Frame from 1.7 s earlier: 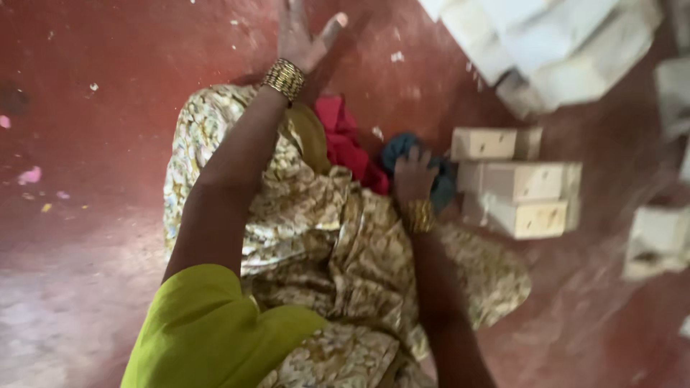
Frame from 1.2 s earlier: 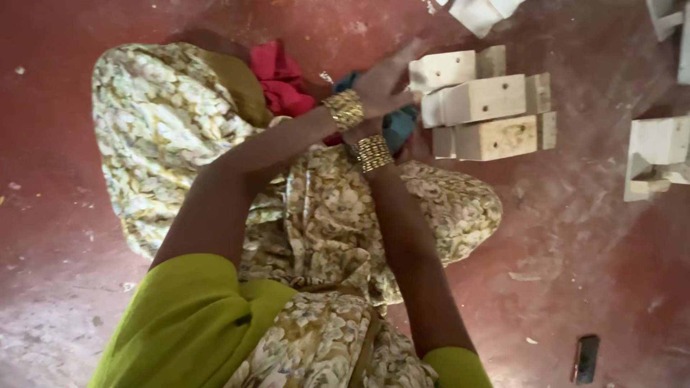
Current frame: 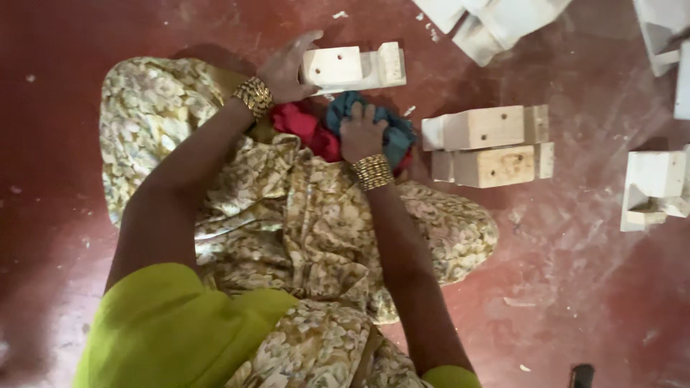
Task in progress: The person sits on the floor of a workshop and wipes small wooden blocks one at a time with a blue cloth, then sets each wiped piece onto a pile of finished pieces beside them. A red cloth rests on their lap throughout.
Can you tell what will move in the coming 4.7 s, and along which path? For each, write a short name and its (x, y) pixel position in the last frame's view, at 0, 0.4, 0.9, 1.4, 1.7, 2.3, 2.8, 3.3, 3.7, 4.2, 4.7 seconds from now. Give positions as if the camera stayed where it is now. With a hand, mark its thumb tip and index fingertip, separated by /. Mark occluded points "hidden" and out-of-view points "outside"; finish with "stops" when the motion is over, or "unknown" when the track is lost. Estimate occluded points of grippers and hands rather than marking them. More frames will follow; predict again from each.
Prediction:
blue cloth: (372, 124) (412, 77) (399, 72) (417, 94) (428, 97) (380, 102) (355, 97) stops
pale wooden block: (350, 68) (355, 71) (351, 70) (345, 63) (345, 83) outside outside stops
left hand: (320, 89)/(318, 29) (336, 105)/(330, 45) (338, 97)/(334, 54) (326, 75)/(324, 43) (323, 95)/(334, 62) outside outside (328, 35)/outside (331, 3)/outside unknown
right hand: (345, 131)/(349, 125) (426, 94)/(435, 68) (374, 87)/(382, 66) (451, 129)/(460, 100) (459, 110)/(447, 97) (385, 123)/(396, 109) (343, 135)/(344, 108) (343, 138)/(340, 107) (345, 139)/(344, 112) (342, 138)/(339, 111) (342, 141)/(339, 111)

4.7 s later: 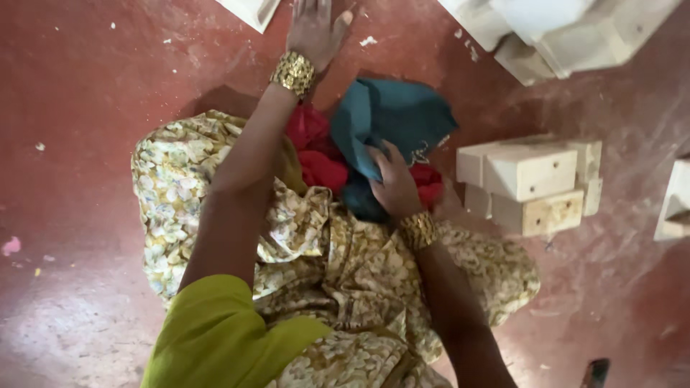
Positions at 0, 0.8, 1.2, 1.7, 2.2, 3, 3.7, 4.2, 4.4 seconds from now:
blue cloth: (390, 131) (389, 118) (402, 139) (447, 112) (416, 81) (427, 128) stops
pale wooden block: (530, 170) (552, 166) (485, 82) (341, 83) (358, 94) (357, 58) outside stops
left hand: (351, 14)/outside (508, 190)/(543, 125) (443, 74)/(428, 26) (333, 102)/(290, 50) (355, 136)/(328, 52) (336, 92)/(317, 46) (320, 52)/outside (307, 44)/outside (306, 41)/outside
right hand: (372, 176)/(368, 145) (349, 167)/(354, 131) (362, 165)/(360, 140) (470, 131)/(483, 115) (415, 96)/(433, 59) (414, 192)/(415, 189) (397, 188)/(400, 179) stops

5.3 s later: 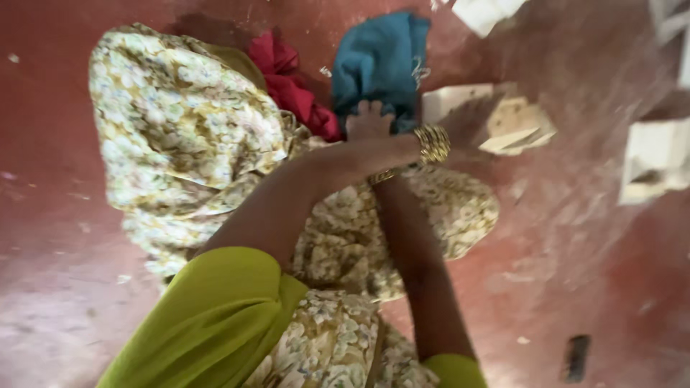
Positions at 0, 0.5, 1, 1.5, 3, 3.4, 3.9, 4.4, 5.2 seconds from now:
blue cloth: (377, 67) (376, 65) (415, 113) (365, 61) (306, 97) (382, 53) (373, 37) (374, 117) (360, 80)
wooden block with brown stains: (515, 124) (481, 50) (314, 21) (327, 38) (329, 46) (335, 35) (337, 41) (335, 30) outside
left hand: (396, 132)/(392, 119) (455, 70)/(460, 4) (305, 59)/outside (325, 77)/(310, 11) outside (343, 62)/(321, 3) (336, 69)/(325, 15) (332, 66)/outside outside
right hand: (349, 124)/(356, 117) (355, 124)/(354, 115) (446, 139)/(451, 118) (367, 66)/(374, 32) (297, 102)/(298, 82) (393, 52)/(400, 29) (352, 40)/(354, 14) (355, 134)/(350, 119) (354, 94)/(363, 70)

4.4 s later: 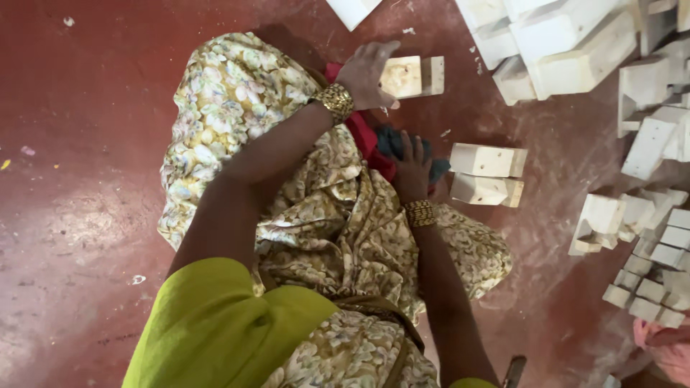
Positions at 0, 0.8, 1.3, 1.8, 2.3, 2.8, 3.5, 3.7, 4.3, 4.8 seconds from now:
blue cloth: (410, 153) (407, 119) (379, 112) (379, 112) (375, 111) (374, 107) (363, 105) (366, 108) (393, 138) (475, 118)
wooden block with brown stains: (410, 77) (430, 5) outside outside outside outside hidden hidden hidden hidden
pale wooden block: (487, 161) (487, 161) (487, 161) (487, 161) (487, 161) (487, 161) (487, 161) (498, 161) (454, 106) (411, 103)
left hand: (394, 104)/(396, 40) (396, 44)/outside outside outside (384, 5)/outside (384, 34)/outside (470, 178)/(492, 132) (472, 181)/(502, 141) (436, 116)/(473, 66) (384, 131)/(396, 64)
right hand: (388, 164)/(387, 149) (398, 130)/(411, 110) (376, 126)/(394, 107) (375, 129)/(391, 109) (370, 125)/(383, 106) (369, 122)/(383, 101) (359, 115)/(373, 91) (361, 114)/(372, 92) (368, 135)/(375, 110) (476, 127)/(492, 108)

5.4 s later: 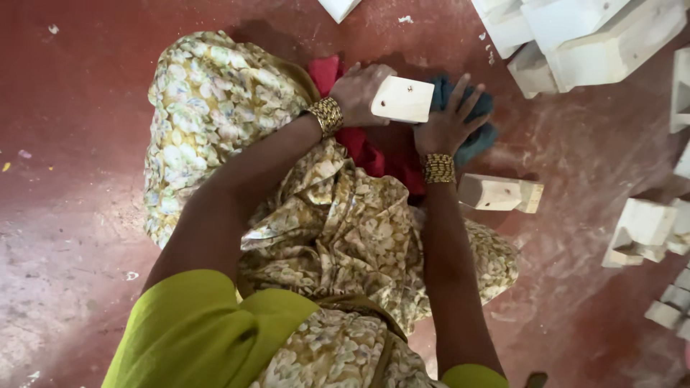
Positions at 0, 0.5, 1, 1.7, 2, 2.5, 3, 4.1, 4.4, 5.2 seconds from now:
blue cloth: (461, 116) (456, 145) (411, 117) (404, 167) (398, 141) (365, 46) (387, 84) (383, 92) (378, 115) (379, 92)
pale wooden block: (408, 100) (413, 100) (455, 103) (418, 101) (421, 102) (412, 105) (431, 80) (428, 68) (437, 86) (440, 100)
left hand: (386, 123)/(392, 71) (390, 122)/(396, 72) (384, 112)/(393, 72) (393, 108)/(394, 50) (404, 131)/(415, 107) (363, 43)/outside (391, 79)/(384, 49) (396, 86)/(398, 62) (389, 102)/(395, 87) (389, 86)/(385, 61)
right hand: (424, 105)/(441, 81) (458, 147)/(476, 127) (399, 118)/(405, 102) (409, 173)/(406, 154) (392, 167)/(419, 125) (374, 121)/(422, 86) (391, 117)/(416, 85) (415, 77)/(429, 61) (438, 91)/(459, 72) (435, 102)/(468, 102)

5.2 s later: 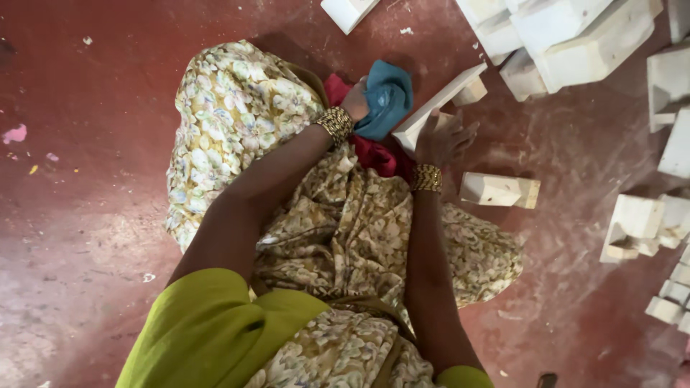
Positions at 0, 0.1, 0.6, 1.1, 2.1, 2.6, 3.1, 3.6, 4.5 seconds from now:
blue cloth: (384, 99) (386, 101) (381, 89) (382, 90) (467, 105) (452, 157) (483, 108) (454, 161) (400, 120)
pale wooden block: (440, 106) (440, 105) (442, 111) (440, 112) (443, 139) (494, 106) (439, 136) (501, 125) (476, 129)
left hand: (393, 93)/(389, 71) (394, 93)/(388, 72) (391, 84)/(379, 60) (390, 86)/(378, 61) (483, 114)/(488, 46) (448, 165)/(463, 116) (476, 108)/(484, 36) (444, 159)/(447, 107) (407, 117)/(392, 75)
right hand: (436, 107)/(465, 107) (424, 107)/(457, 105) (427, 114)/(452, 112) (432, 119)/(448, 115) (484, 134)/(465, 107) (488, 138)/(467, 122) (480, 137)/(460, 108) (507, 142)/(469, 114) (492, 135)/(490, 119)

